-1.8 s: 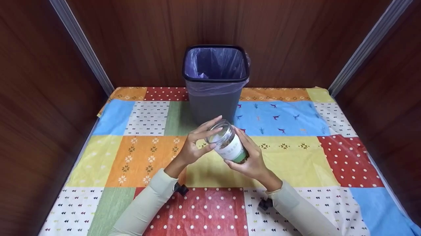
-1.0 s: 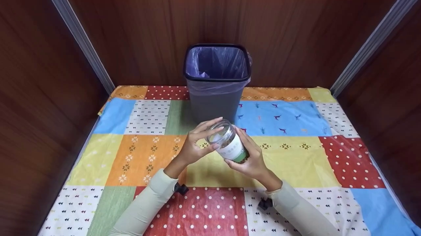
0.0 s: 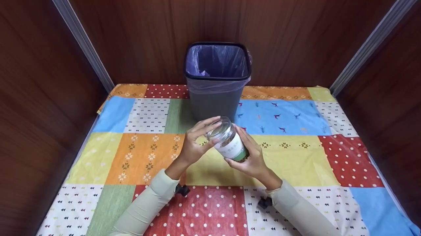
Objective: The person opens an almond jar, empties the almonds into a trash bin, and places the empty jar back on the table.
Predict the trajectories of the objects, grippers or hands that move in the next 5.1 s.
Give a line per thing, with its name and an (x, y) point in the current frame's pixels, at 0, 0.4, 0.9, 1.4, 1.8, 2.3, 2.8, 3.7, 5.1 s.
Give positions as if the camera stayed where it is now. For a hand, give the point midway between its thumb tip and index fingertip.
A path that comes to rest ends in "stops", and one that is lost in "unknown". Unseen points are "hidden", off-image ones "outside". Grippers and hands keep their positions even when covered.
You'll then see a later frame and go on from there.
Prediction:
clear round jar lid: (218, 128) (217, 127) (213, 124) (206, 120) (204, 122) (204, 122) (202, 123) (199, 126) (199, 128)
left hand: (223, 129) (220, 127) (216, 123) (208, 119) (205, 119) (203, 119) (202, 118) (198, 118) (198, 120)

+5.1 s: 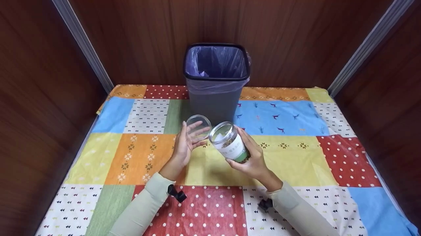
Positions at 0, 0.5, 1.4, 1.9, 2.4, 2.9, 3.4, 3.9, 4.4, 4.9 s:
clear round jar lid: (198, 128) (198, 129) (200, 133) (202, 138) (204, 141) (205, 145) (203, 149) stops
left hand: (197, 120) (193, 121) (197, 126) (198, 130) (199, 132) (201, 135) (201, 138) (199, 137) stops

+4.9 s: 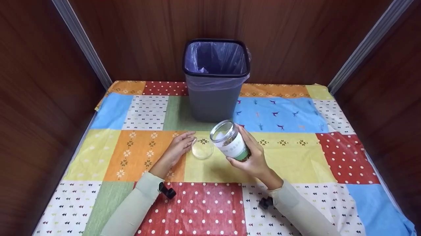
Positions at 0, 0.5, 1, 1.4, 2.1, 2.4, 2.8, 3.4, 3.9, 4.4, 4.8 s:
left hand: (198, 133) (195, 129) (191, 115) (186, 97) (182, 78) (180, 70) (181, 66) (183, 54) (188, 48) (194, 51) (194, 53)

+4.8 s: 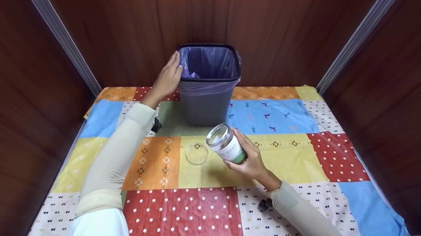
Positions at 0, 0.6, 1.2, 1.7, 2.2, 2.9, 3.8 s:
clear almond jar with white and green label: (226, 144) (234, 136) (237, 127) (238, 117) (240, 107) (241, 98) (242, 83)
right hand: (234, 144) (240, 136) (243, 127) (244, 116) (247, 107) (247, 98) (248, 82)

